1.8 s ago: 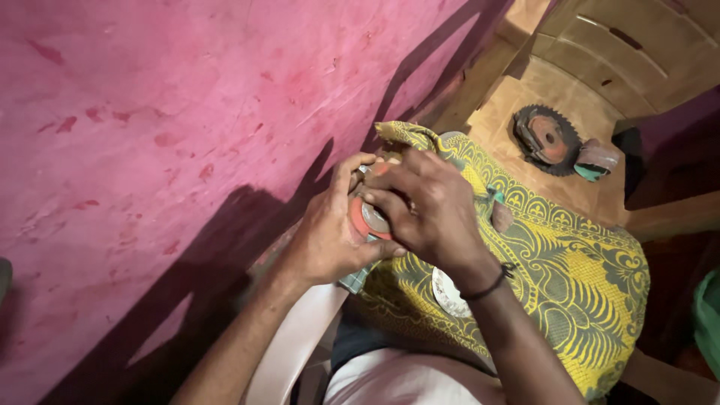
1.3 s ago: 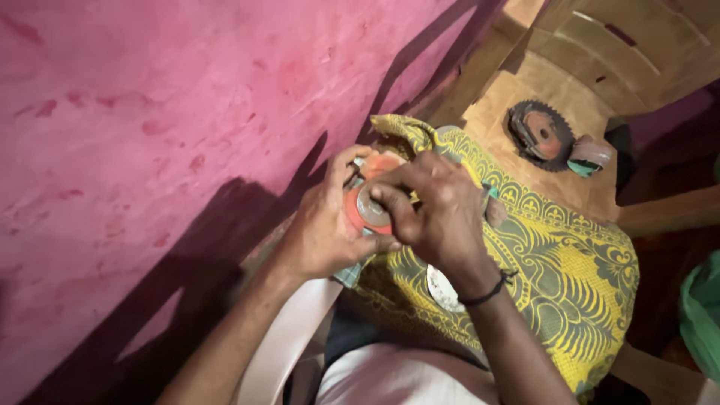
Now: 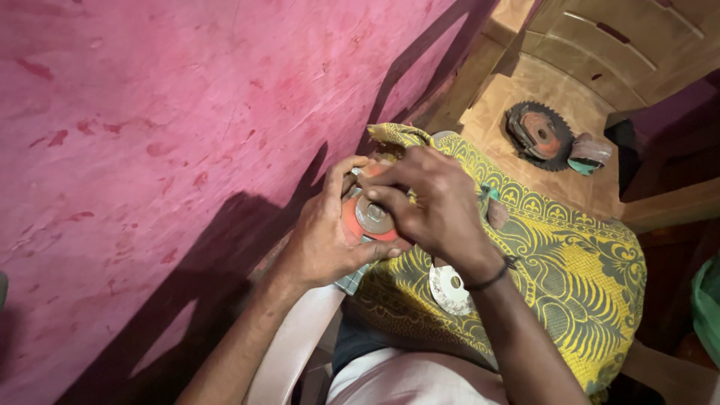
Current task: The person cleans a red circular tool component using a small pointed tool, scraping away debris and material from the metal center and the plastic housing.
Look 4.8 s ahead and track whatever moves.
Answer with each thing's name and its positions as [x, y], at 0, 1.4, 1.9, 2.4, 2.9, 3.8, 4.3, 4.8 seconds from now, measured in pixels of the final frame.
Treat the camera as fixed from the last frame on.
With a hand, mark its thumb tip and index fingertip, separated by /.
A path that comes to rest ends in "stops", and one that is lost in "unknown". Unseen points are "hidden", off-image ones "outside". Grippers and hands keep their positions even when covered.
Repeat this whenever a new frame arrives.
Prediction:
small folded sandpaper strip: [362, 182] [435, 184] [411, 204] [396, 201] [393, 211] [395, 195] [394, 216] [398, 204]
right hand: [375, 194]/[381, 185] [458, 187]/[458, 174] [424, 211]/[430, 194] [403, 210]/[404, 194] [394, 210]/[396, 201] [399, 210]/[405, 207] stops

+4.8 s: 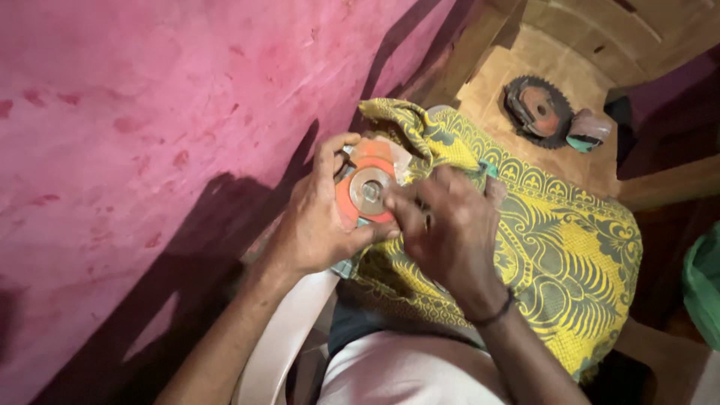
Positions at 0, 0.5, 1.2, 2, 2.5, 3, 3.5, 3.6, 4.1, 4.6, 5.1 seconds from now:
left hand: [397, 233]/[353, 139] [398, 232]/[351, 136] [394, 233]/[350, 138] [397, 234]/[353, 140] [395, 234]/[351, 137] [392, 233]/[349, 140] [395, 231]/[348, 136] [397, 231]/[349, 135] [394, 240]/[350, 146] [398, 232]/[349, 136] [390, 229]/[340, 123]

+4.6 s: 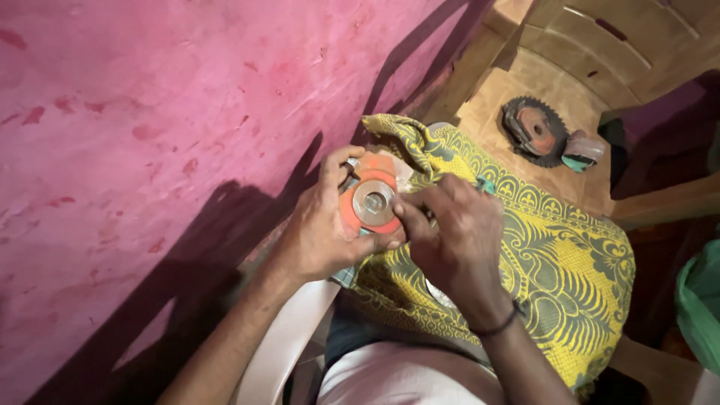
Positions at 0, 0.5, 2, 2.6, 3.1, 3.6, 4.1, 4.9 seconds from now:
small folded sandpaper strip: [395, 199] [392, 211] [355, 208] [375, 222] [373, 214] [360, 209] [358, 203] [360, 181]
left hand: [402, 241]/[358, 146] [394, 237]/[349, 133] [380, 236]/[369, 146] [390, 244]/[367, 151] [397, 248]/[367, 148] [385, 239]/[370, 150] stops
right hand: [394, 200]/[399, 198] [392, 214]/[393, 213] [370, 219]/[373, 213] [377, 229]/[378, 220] [383, 224]/[381, 215] [372, 223]/[370, 214] [372, 213]/[371, 202] [362, 196]/[370, 187]

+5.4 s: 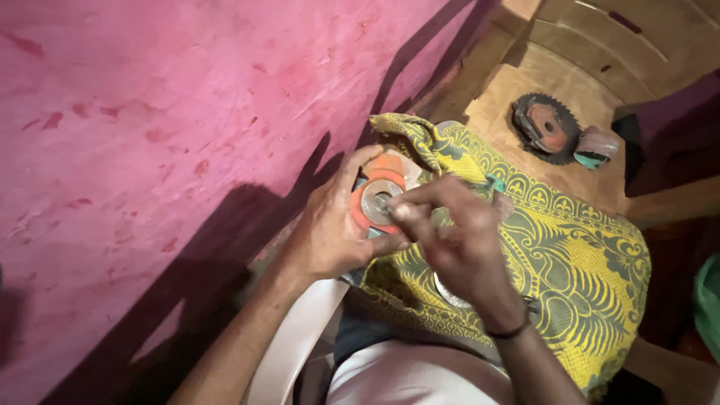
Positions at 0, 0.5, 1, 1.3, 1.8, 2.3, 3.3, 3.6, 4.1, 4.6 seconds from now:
red circular cutter head with metal center: [381, 201] [385, 201] [386, 200] [386, 199] [387, 201] [392, 188] stops
small folded sandpaper strip: [389, 205] [403, 206] [415, 205] [415, 205] [437, 207] [421, 217] [427, 229] stops
left hand: [403, 242]/[377, 146] [412, 238]/[379, 144] [409, 238]/[378, 143] [407, 237]/[378, 143] [411, 239]/[371, 140] [413, 207]/[407, 181] [415, 216]/[417, 208] [416, 211]/[418, 210] [414, 209]/[415, 212] [414, 215]/[420, 207]
right hand: [401, 205]/[402, 197] [410, 213]/[411, 203] [409, 221]/[410, 198] [411, 222]/[412, 204] [447, 204]/[431, 193] [427, 217]/[415, 201] [433, 217]/[425, 216] [430, 227]/[426, 208] [440, 218]/[423, 217] [436, 216]/[425, 210]

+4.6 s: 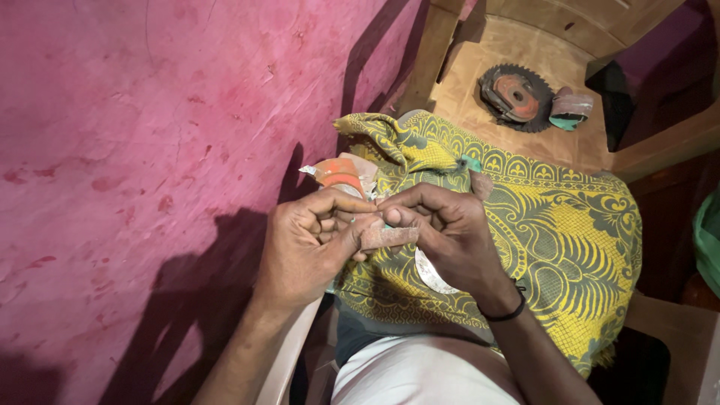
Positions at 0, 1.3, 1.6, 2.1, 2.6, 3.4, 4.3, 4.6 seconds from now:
left hand: [370, 220]/[375, 212] [371, 228]/[373, 215] [374, 230]/[378, 220] [377, 226]/[381, 212] [380, 230]/[383, 213] [379, 233]/[379, 216] [377, 227]/[380, 210] [382, 235]/[383, 213]
right hand: [394, 217]/[385, 212] [392, 226]/[391, 216] [393, 222]/[387, 216] [398, 226]/[394, 213] [396, 232]/[393, 221] [398, 223]/[389, 215] [399, 232]/[396, 216] [399, 230]/[392, 213]

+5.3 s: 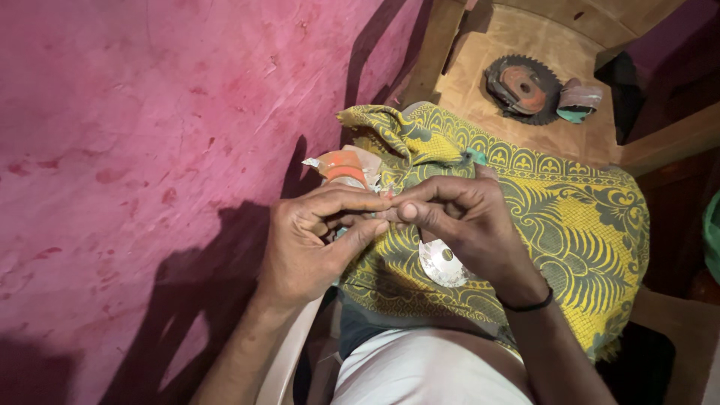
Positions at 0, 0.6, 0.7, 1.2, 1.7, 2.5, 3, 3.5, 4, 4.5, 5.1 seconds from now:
red circular cutter head with metal center: [345, 190] [345, 190] [345, 190] [345, 190] [338, 203] [338, 201] [346, 199] stops
small folded sandpaper strip: [385, 214] [383, 212] [384, 214] [379, 201] [360, 203] [354, 199] [366, 216] [360, 185] [368, 212] [360, 183] [369, 197]
left hand: [382, 226]/[387, 201] [382, 220]/[385, 201] [382, 225]/[384, 205] [368, 201]/[349, 164] [373, 236]/[313, 137] [367, 232]/[314, 146] [374, 227]/[323, 135] [368, 227]/[327, 142] [374, 221]/[327, 137] [361, 225]/[328, 146] [373, 224]/[325, 145]
right hand: [401, 212]/[394, 209] [396, 220]/[395, 211] [395, 225]/[395, 214] [395, 207]/[389, 190] [372, 212]/[367, 201] [376, 217]/[374, 208] [382, 214]/[365, 195] [379, 205]/[374, 191] [380, 207]/[370, 193] [376, 210]/[374, 195] [397, 223]/[388, 205]

